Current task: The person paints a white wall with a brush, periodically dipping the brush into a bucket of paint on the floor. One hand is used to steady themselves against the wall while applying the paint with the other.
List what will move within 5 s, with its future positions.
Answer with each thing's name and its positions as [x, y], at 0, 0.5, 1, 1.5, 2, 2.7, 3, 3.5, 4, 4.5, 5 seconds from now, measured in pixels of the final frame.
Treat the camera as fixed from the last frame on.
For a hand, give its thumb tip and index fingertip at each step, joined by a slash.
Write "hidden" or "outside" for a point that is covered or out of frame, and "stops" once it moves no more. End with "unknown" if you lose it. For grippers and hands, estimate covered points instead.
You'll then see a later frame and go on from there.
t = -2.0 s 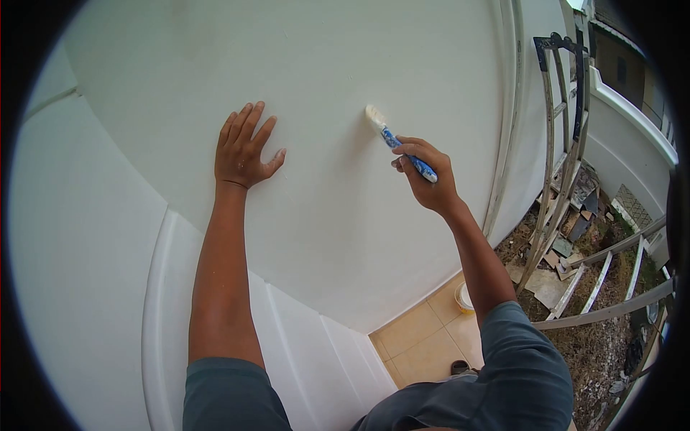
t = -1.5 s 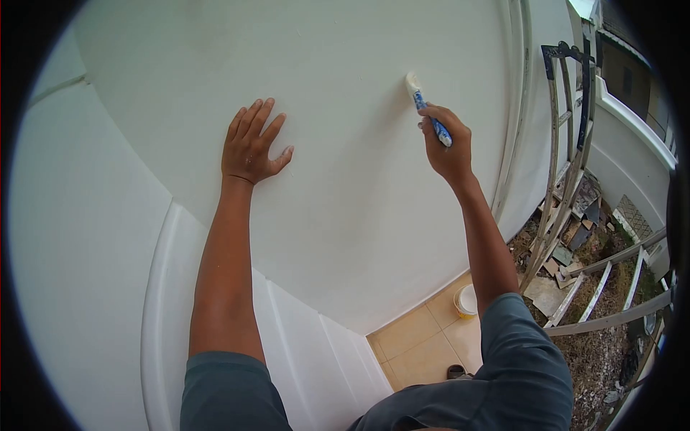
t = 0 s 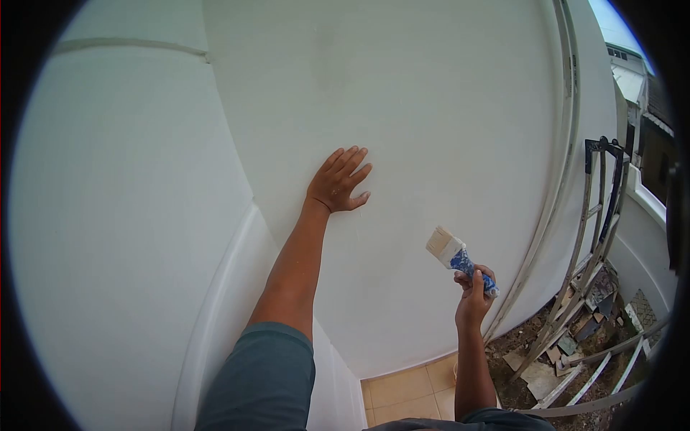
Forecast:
paintbrush with blue handle: [461, 260] [471, 259] [513, 193] [541, 164] [542, 161] [519, 165] [471, 181] [454, 242] [491, 278] [429, 261] [471, 219]
left hand: [366, 191]/[368, 166] [368, 186]/[369, 164] [379, 191]/[364, 173] [375, 195]/[363, 179] [376, 194]/[364, 180] [384, 217]/[370, 199] [383, 218]/[372, 199] [384, 220]/[373, 202] [386, 220]/[375, 202] [380, 219]/[370, 205] [375, 219]/[367, 206]
right hand: [476, 271]/[475, 266] [495, 268]/[486, 263] [504, 191]/[510, 180] [528, 155]/[531, 149] [535, 155]/[534, 149] [513, 164]/[511, 161] [477, 179]/[469, 177] [461, 234]/[455, 236] [507, 272]/[497, 274] [438, 270]/[440, 265] [474, 233]/[473, 229]

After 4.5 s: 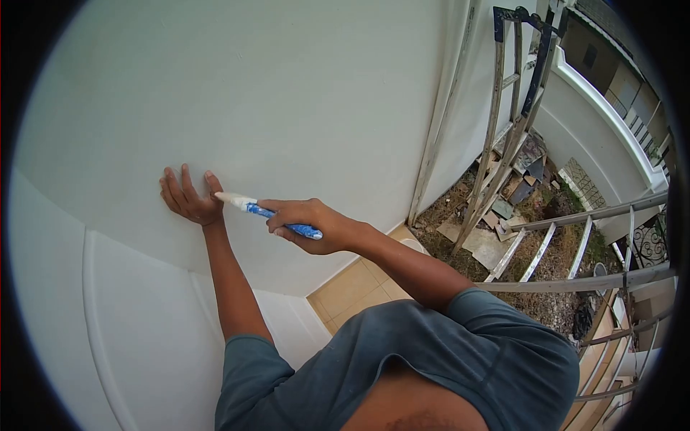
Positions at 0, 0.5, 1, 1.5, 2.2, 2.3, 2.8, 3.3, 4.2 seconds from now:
paintbrush with blue handle: [265, 213] [311, 131] [325, 97] [371, 110] [260, 143] [268, 172] [249, 135] [256, 148] [374, 96]
left hand: [204, 171]/[184, 164] [199, 174]/[182, 165] [201, 175]/[185, 166] [202, 176]/[185, 164] [161, 116]/[141, 99] [170, 119]/[155, 97] [184, 122]/[166, 97] stops
right hand: [283, 218]/[281, 213] [320, 150]/[319, 145] [334, 120]/[332, 118] [356, 113]/[358, 115] [276, 142]/[281, 138] [292, 150]/[292, 150] [291, 144]/[284, 136] [284, 158]/[283, 157] [380, 99]/[378, 96]

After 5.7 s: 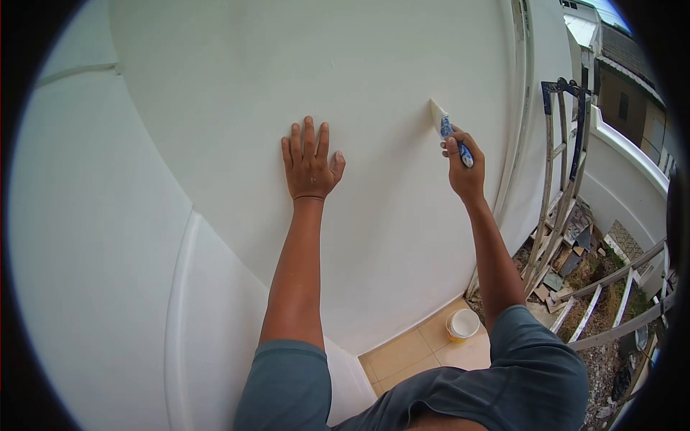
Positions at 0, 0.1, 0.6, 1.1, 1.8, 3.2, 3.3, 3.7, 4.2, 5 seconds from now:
paintbrush with blue handle: [450, 133] [403, 153] [439, 129] [479, 122] [494, 153] [422, 173] [402, 193] [500, 149] [494, 122] [452, 117]
right hand: [455, 140]/[451, 141] [425, 157]/[419, 162] [439, 136]/[441, 136] [467, 125]/[467, 127] [482, 155]/[481, 153] [433, 171]/[426, 178] [428, 183]/[414, 192] [488, 140]/[486, 141] [488, 120]/[482, 121] [449, 121]/[445, 124]

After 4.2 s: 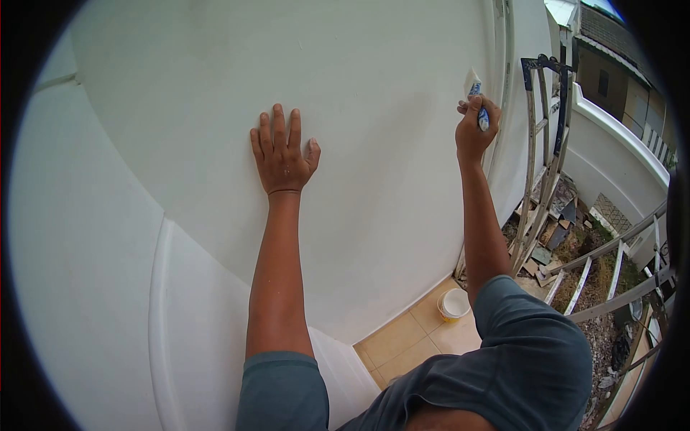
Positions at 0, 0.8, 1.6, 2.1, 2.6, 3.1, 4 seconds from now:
paintbrush with blue handle: [478, 98] [433, 95] [388, 163] [402, 146] [462, 127] [479, 119] [398, 194]
right hand: [472, 97]/[465, 98] [430, 98]/[426, 102] [430, 140]/[414, 154] [420, 144]/[410, 154] [452, 133]/[450, 135] [470, 113]/[465, 117] [410, 197]/[403, 204]

